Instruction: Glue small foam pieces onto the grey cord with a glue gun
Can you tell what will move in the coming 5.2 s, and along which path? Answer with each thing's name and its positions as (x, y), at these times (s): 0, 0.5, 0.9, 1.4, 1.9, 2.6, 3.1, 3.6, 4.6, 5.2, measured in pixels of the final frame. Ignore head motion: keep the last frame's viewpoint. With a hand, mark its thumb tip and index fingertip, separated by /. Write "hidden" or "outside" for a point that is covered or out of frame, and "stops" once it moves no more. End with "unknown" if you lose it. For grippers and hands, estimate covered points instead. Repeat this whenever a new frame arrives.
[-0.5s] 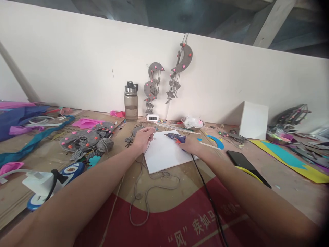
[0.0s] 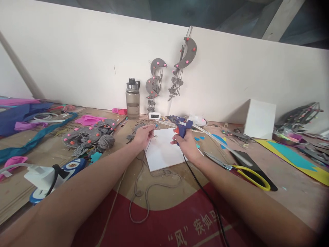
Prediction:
blue hot glue gun: (182, 126) (178, 129) (176, 132) (176, 132) (176, 132) (176, 133) (175, 132) (179, 130) hidden hidden
small blue foam piece wrapped in grey cord: (156, 126) (155, 125) (156, 127) (157, 128) (157, 128) (157, 127) (158, 128) (156, 126) (171, 130) (173, 132)
left hand: (157, 125)/(155, 128) (155, 125)/(154, 127) (157, 127)/(156, 128) (158, 127)/(156, 128) (160, 127)/(157, 129) (159, 126)/(156, 129) (159, 127)/(157, 130) (158, 126)/(155, 127) (170, 131)/(168, 131) (173, 132)/(172, 132)

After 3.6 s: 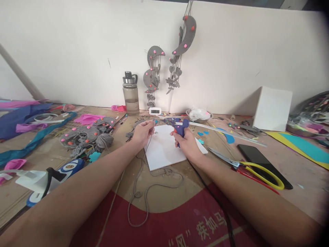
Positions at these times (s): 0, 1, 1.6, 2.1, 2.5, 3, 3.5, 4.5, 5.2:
long grey cord: (148, 177) (152, 179) (153, 179) (152, 177) (154, 178) (155, 178) stops
small blue foam piece wrapped in grey cord: (155, 122) (171, 126) (173, 128) (173, 127) (173, 127) (173, 128) (173, 129) (174, 131) (170, 130)
left hand: (157, 122)/(155, 124) (170, 128)/(168, 127) (174, 128)/(172, 128) (172, 126)/(171, 127) (173, 127)/(171, 128) (173, 128)/(171, 129) (174, 130)/(172, 131) (174, 134)/(174, 134) (168, 132)/(168, 133)

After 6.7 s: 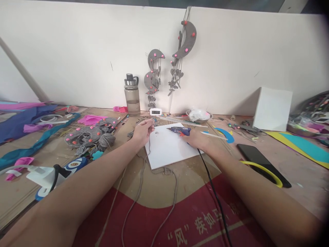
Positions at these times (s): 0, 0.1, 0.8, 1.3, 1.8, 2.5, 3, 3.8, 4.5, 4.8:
blue hot glue gun: (181, 131) (182, 129) (175, 125) (174, 125) (174, 125) (181, 124) (175, 130) stops
long grey cord: (149, 172) (149, 172) (149, 172) (149, 172) (149, 173) (150, 173) (153, 171) (161, 171) stops
small blue foam piece wrapped in grey cord: (153, 121) (153, 121) (155, 121) (157, 123) (157, 122) (155, 122) (165, 123) (173, 128) stops
left hand: (154, 120)/(153, 121) (154, 121)/(154, 122) (155, 122)/(155, 123) (158, 122)/(157, 124) (158, 122)/(156, 124) (157, 121)/(154, 122) (165, 124)/(164, 124) (173, 128)/(172, 128) stops
right hand: (182, 137)/(186, 139) (183, 134)/(187, 137) (171, 133)/(172, 129) (172, 133)/(173, 127) (172, 134)/(173, 128) (179, 130)/(180, 133) (176, 125)/(178, 127) (174, 128)/(175, 130) stops

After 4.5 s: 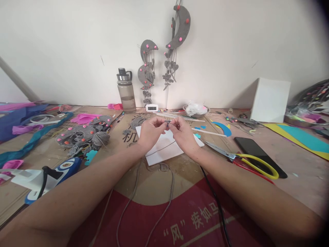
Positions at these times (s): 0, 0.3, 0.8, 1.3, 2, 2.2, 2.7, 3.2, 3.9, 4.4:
long grey cord: (157, 168) (157, 168) (156, 168) (156, 168) (155, 168) (154, 168) (153, 167) (154, 166) (155, 169) (134, 158)
small blue foam piece wrapped in grey cord: (168, 125) (169, 123) (169, 123) (168, 125) (168, 127) (168, 128) (165, 124) (167, 126) (154, 117) (139, 107)
left hand: (167, 124)/(167, 124) (168, 123)/(168, 123) (168, 124)/(168, 125) (166, 124)/(166, 125) (167, 128)/(168, 126) (168, 130)/(168, 131) (163, 126)/(164, 127) (168, 128)/(168, 129) (152, 118)/(152, 120) (140, 105)/(139, 107)
right hand: (170, 125)/(172, 126) (171, 124)/(170, 128) (171, 123)/(169, 129) (170, 124)/(171, 130) (171, 128)/(171, 130) (170, 129)/(170, 131) (167, 127)/(167, 128) (171, 128)/(171, 130) (165, 127)/(163, 132) outside/(134, 244)

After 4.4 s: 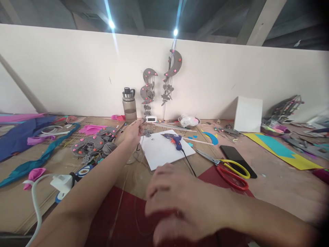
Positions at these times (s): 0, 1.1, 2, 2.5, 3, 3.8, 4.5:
blue hot glue gun: (175, 140) (175, 129) (170, 130) (167, 131) (166, 131) (167, 130) (170, 134)
long grey cord: (139, 165) (148, 182) (148, 185) (147, 186) (147, 186) stops
small blue foam piece wrapped in grey cord: (143, 121) (153, 132) (151, 130) (153, 131) (153, 130) (152, 130) (157, 129)
left hand: (144, 120)/(142, 122) (155, 131)/(153, 133) (152, 129)/(151, 131) (154, 130)/(152, 131) (154, 130)/(153, 131) (152, 129)/(152, 131) (158, 129)/(158, 129)
right hand: (154, 220)/(153, 209) (175, 135)/(175, 134) unknown

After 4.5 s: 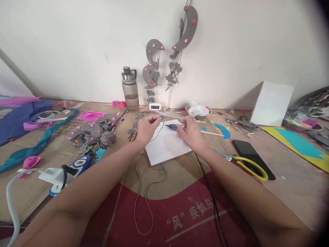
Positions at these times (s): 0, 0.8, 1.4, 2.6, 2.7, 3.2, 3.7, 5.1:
long grey cord: (149, 178) (153, 178) (154, 178) (153, 178) (153, 178) (154, 178) (153, 178) (145, 194)
small blue foam piece wrapped in grey cord: (161, 119) (172, 125) (174, 125) (172, 126) (172, 126) (172, 127) (171, 127) (146, 110)
left hand: (161, 119)/(162, 119) (171, 123)/(171, 125) (174, 126)/(174, 125) (171, 127)/(171, 128) (171, 127)/(171, 128) (170, 128)/(170, 130) (169, 128)/(170, 129) (147, 109)/(147, 110)
right hand: (177, 126)/(181, 126) (176, 124)/(175, 124) (178, 123)/(177, 126) (176, 124)/(175, 128) (176, 124)/(175, 128) (175, 125)/(175, 129) (174, 126)/(172, 128) (143, 175)/(146, 175)

